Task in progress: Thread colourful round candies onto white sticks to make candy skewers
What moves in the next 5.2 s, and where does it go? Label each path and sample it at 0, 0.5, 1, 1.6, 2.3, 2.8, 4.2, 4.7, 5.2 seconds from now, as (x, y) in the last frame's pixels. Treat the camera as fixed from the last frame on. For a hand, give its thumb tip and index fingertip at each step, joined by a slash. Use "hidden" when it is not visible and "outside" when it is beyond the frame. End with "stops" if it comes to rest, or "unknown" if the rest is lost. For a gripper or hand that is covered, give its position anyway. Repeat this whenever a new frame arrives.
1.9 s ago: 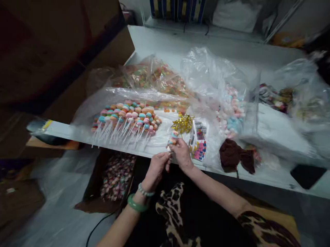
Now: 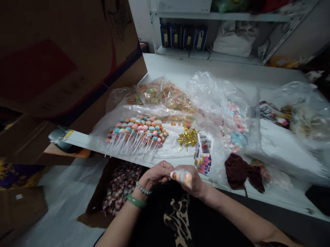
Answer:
wrapped pastel candy skewer: (180, 176) (181, 142) (180, 174) hidden hidden hidden hidden hidden hidden
gold twist tie: (172, 157) (170, 156) (175, 171) hidden hidden hidden hidden hidden hidden
clear candy wrapper with colourful print: (205, 158) (205, 158) (205, 158) (205, 160) (191, 161) (169, 161) (133, 160) (130, 159) (143, 148)
pastel candy skewer: hidden hidden hidden hidden hidden hidden hidden (162, 136) (174, 146)
left hand: (173, 172)/(168, 177) (169, 154)/(171, 159) (171, 174)/(172, 174) (162, 176)/(163, 173) (189, 152)/(189, 154) (173, 155)/(171, 159) (141, 153)/(141, 157) (140, 155)/(138, 155) (146, 143)/(144, 145)
right hand: (173, 179)/(173, 181) (171, 152)/(172, 159) (173, 170)/(174, 174) (206, 151)/(207, 153) (191, 161)/(190, 151) (174, 158)/(177, 161) (150, 144)/(154, 150) (156, 141)/(159, 143) (184, 161)/(183, 162)

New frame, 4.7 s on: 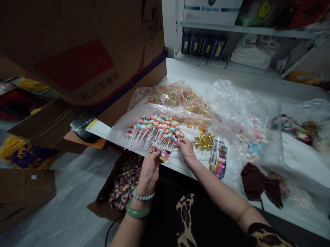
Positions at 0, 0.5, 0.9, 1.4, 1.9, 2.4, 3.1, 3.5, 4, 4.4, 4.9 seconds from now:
clear candy wrapper with colourful print: (161, 153) (172, 144) (177, 143) (173, 146) (168, 144) (159, 145) (162, 145) (176, 143) stops
pastel candy skewer: (178, 137) (194, 147) (195, 152) (199, 149) (196, 142) (190, 145) stops
candy skewer with peach and blue candies: hidden hidden hidden hidden hidden (174, 137) (185, 148) (192, 151) (191, 152) (190, 152) (197, 143)
left hand: (163, 151)/(160, 151) (169, 141)/(166, 143) (172, 140)/(172, 139) (168, 144)/(166, 141) (166, 144)/(164, 143) (158, 145)/(156, 144) (158, 143)/(158, 144) (169, 142)/(171, 138) (169, 140)/(170, 138) (171, 142)/(171, 143) (171, 142)/(170, 144)
right hand: (175, 140)/(177, 143) (204, 163)/(203, 164) (207, 168)/(205, 170) (208, 152)/(206, 157) (202, 144)/(203, 149) (168, 143)/(171, 146) (198, 159)/(194, 159) (204, 162)/(198, 162) (205, 164)/(198, 164) (203, 162)/(199, 163) (202, 156)/(200, 155)

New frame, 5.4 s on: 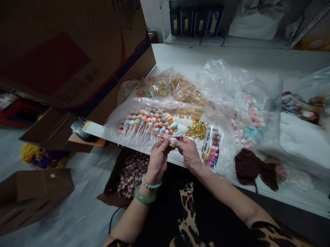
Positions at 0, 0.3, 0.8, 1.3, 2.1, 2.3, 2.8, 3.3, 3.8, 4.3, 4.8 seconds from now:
clear candy wrapper with colourful print: (168, 140) (166, 139) (162, 137) (159, 137) (153, 138) (154, 137) (157, 138) (156, 138) (172, 142) (166, 144) (173, 144)
candy skewer with peach and blue candies: (175, 128) (178, 125) (184, 131) (176, 142) (175, 145) (175, 146) (177, 144) (176, 145) (179, 130) stops
left hand: (170, 140)/(170, 141) (170, 137)/(172, 140) (162, 134)/(164, 137) (159, 135)/(164, 132) (152, 134)/(155, 136) (153, 133)/(156, 134) (156, 134)/(160, 136) (156, 135)/(155, 132) (175, 143)/(175, 141) (165, 134)/(167, 138) (177, 140)/(176, 142)
right hand: (173, 141)/(173, 139) (175, 136)/(174, 140) (189, 144)/(185, 148) (186, 153)/(182, 152) (187, 154)/(182, 153) (185, 155)/(181, 154) (186, 154)/(182, 155) (186, 153)/(184, 155) (180, 145)/(182, 148) stops

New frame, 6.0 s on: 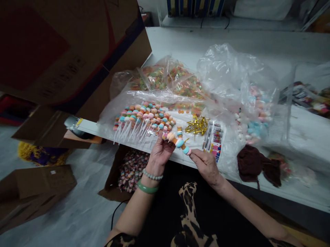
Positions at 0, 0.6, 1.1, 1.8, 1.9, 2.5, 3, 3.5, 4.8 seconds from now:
clear candy wrapper with colourful print: (163, 135) (160, 135) (158, 136) (177, 145) (178, 144) (179, 139) (179, 139) (179, 141) (181, 141)
candy skewer with peach and blue candies: (179, 143) (178, 147) (180, 146) (189, 154) (189, 154) (185, 148) (184, 145) (182, 144) (184, 146)
left hand: (162, 130)/(165, 134) (159, 129)/(160, 129) (166, 135)/(165, 135) (180, 144)/(179, 143) (182, 144)/(181, 142) (184, 143)/(185, 145) (184, 143)/(186, 144) (172, 129)/(178, 132) (177, 133)/(182, 136)
right hand: (189, 154)/(185, 154) (190, 155)/(186, 157) (192, 156)/(189, 158) (199, 164)/(197, 167) (199, 164)/(197, 166) (193, 158)/(189, 159) (189, 155)/(187, 159) (191, 152)/(188, 156) (189, 148)/(186, 149)

